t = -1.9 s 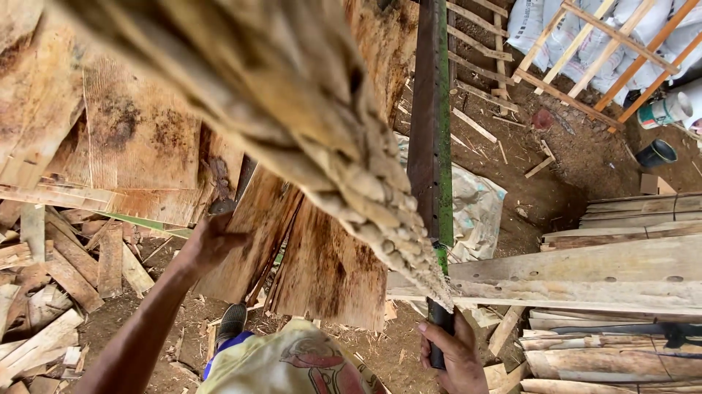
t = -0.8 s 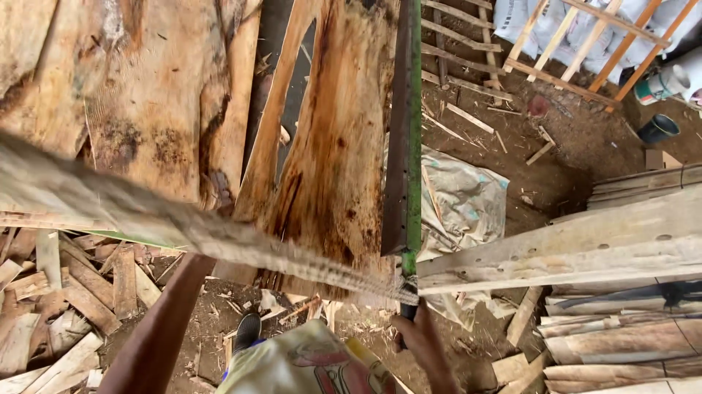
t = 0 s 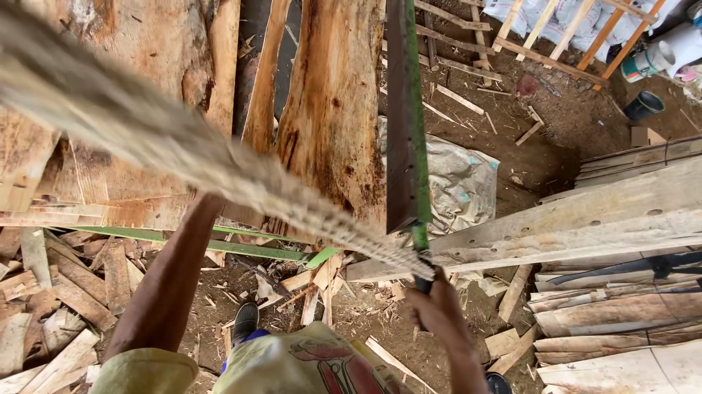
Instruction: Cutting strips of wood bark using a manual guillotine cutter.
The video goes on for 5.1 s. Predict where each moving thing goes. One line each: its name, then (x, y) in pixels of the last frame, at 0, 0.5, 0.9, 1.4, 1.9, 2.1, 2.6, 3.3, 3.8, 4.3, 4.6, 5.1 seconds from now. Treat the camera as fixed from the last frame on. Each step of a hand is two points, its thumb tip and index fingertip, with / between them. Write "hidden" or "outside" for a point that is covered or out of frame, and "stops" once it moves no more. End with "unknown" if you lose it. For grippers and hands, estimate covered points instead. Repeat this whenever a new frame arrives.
green guillotine blade lever with black handle: (408, 137) (394, 143) (404, 137) (412, 124) (412, 124) (412, 124) (412, 124) (412, 124) (412, 124) (408, 121) (403, 117) (400, 123)
wide bark sheet with a long slit: (327, 115) (326, 125) (315, 116) (316, 162) (315, 155) (315, 154) (313, 159) (308, 136) (302, 132) (307, 132) (297, 126) (289, 149)
left hand: (265, 160)/(269, 161) (245, 153)/(248, 152) (242, 184)/(244, 176) (231, 272)/(229, 265) (242, 244)/(245, 243) (244, 240)/(237, 232) (253, 247)/(243, 252) (291, 180)/(279, 182) (323, 265)/(315, 269) (301, 276)/(309, 278) (299, 251)/(304, 246) (288, 262)/(296, 259)
right hand: (403, 291)/(420, 263) (375, 295)/(389, 278) (400, 276)/(416, 258) (369, 303)/(373, 298) (373, 299)/(369, 300) (381, 305)/(377, 303) (368, 304)/(374, 298) (295, 275)/(291, 269) (356, 304)/(340, 302) (441, 291)/(415, 269) (401, 286)/(413, 274) (402, 290)/(413, 271)

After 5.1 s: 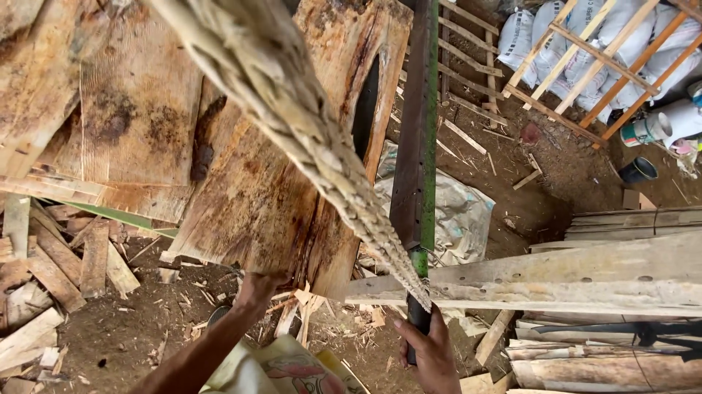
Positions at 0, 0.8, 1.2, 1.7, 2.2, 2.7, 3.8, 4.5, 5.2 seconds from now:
green guillotine blade lever with black handle: (416, 153) (399, 160) (407, 157) (410, 154) (410, 162) (393, 169) (414, 162) (404, 114) (404, 114)
wide bark sheet with a long slit: (302, 159) (309, 144) (310, 140) (298, 144) (306, 135) (313, 139) (298, 156) (307, 188) (229, 153)
left hand: (282, 273)/(290, 270) (288, 266)/(292, 261) (294, 264)/(298, 259) (299, 242)/(303, 237) (299, 235)/(299, 228) (290, 227)/(302, 229) (265, 330)/(273, 317) (221, 262)/(220, 251) (135, 326)/(133, 300)
right hand: (397, 321)/(410, 302) (363, 325)/(387, 305) (377, 321)/(397, 300) (387, 318)/(408, 295) (389, 314)/(411, 289) (359, 321)/(375, 298) (407, 318)/(407, 305) (338, 333)/(347, 324) (310, 316)/(314, 301)

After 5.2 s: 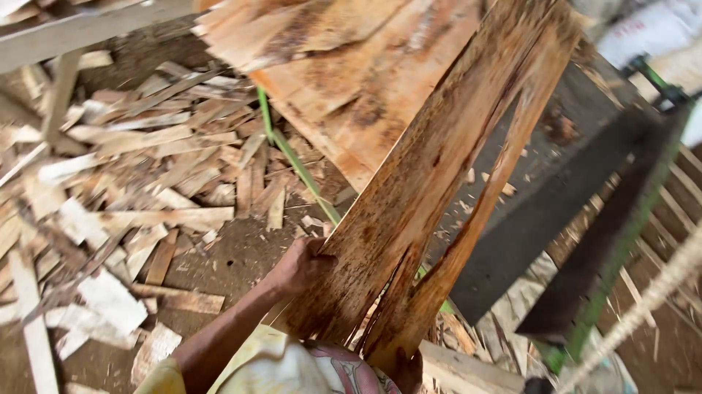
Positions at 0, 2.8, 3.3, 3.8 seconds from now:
narrow bark sheet with dark speckles: (335, 24) (345, 15) (340, 20) (342, 6)
left hand: (328, 265)/(332, 247) (247, 62)/(242, 66) (268, 70)/(270, 72) (258, 28)/(266, 24)

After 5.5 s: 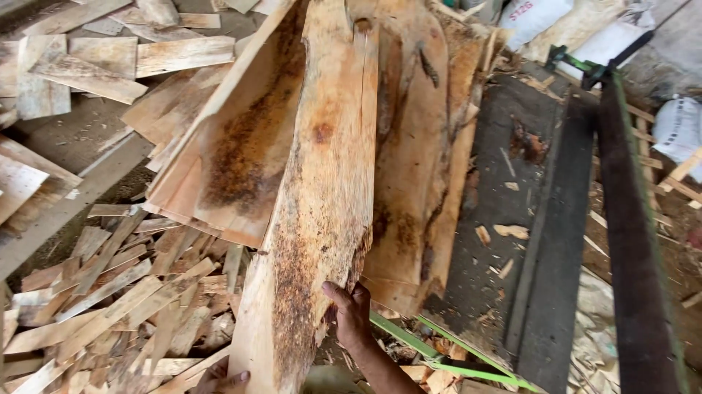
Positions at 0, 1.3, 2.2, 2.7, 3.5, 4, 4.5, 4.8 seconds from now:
green guillotine blade lever with black handle: (636, 241) (636, 241) (636, 241) (633, 276) (659, 293) (630, 287) (652, 291) (644, 289)
narrow bark sheet with dark speckles: (318, 197) (496, 272) (540, 279) (535, 268) (619, 305) (546, 262) (550, 255) (544, 250)
left hand: (248, 372)/(242, 351) (450, 347)/(461, 363) (505, 370)/(487, 358) (486, 342)/(484, 340) (576, 371)/(573, 368) (509, 330)/(503, 342) (516, 301)/(511, 311) (513, 299)/(505, 306)
right hand: (329, 288)/(338, 291) outside outside outside outside outside outside outside

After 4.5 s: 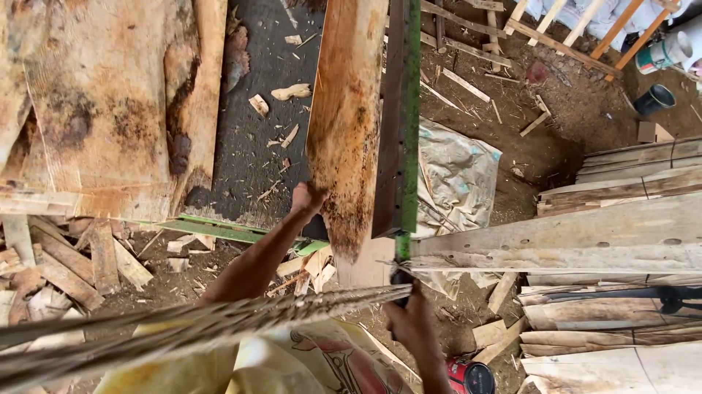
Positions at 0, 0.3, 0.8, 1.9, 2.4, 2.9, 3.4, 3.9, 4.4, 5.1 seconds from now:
green guillotine blade lever with black handle: (398, 137) (390, 137) (392, 142) (408, 161) (421, 154) stops
narrow bark sheet with dark speckles: (347, 131) (341, 128) (340, 125) (342, 130) (328, 152) (324, 151) (323, 154) (325, 134) (310, 115) (326, 138)
left hand: (326, 189)/(323, 200) (324, 188)/(317, 197) (323, 185)/(318, 194) (323, 169)/(315, 175) (304, 227)/(302, 233) (297, 228)/(293, 235) (296, 229)/(292, 235) (295, 223)/(291, 230) (247, 188)/(255, 183) (289, 234)/(284, 216)
right hand: (386, 302)/(401, 279) (381, 301)/(394, 279) (380, 298)/(390, 283) (396, 300)/(403, 281) (360, 274)/(358, 261) (358, 271)/(363, 258) (399, 311)/(402, 294) (373, 337)/(380, 318) (408, 274)/(413, 258) (368, 291)/(362, 291)

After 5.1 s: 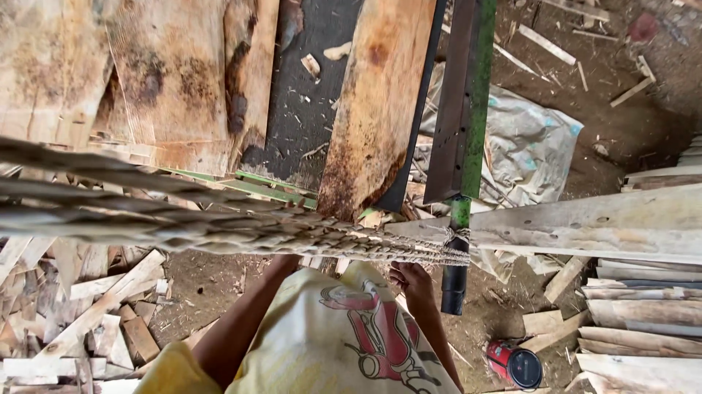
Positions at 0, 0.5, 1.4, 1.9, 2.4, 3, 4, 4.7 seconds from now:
green guillotine blade lever with black handle: (464, 120) (464, 120) (464, 120) (464, 120) (464, 120) (457, 125) (448, 137) (445, 148)
narrow bark sheet with dark speckles: (373, 109) (369, 114) (397, 120) (267, 58) (220, 124) (231, 104) (254, 112) (255, 116)
left hand: (331, 199)/(327, 183) (327, 205)/(321, 191) (391, 152)/(395, 155) (312, 134)/(308, 132) (301, 171)/(305, 175) (309, 147)/(298, 149) (318, 153)/(320, 154) (326, 160)/(320, 151)
right hand: (404, 267)/(397, 266) (387, 265)/(381, 260) (424, 307)/(428, 296) unknown

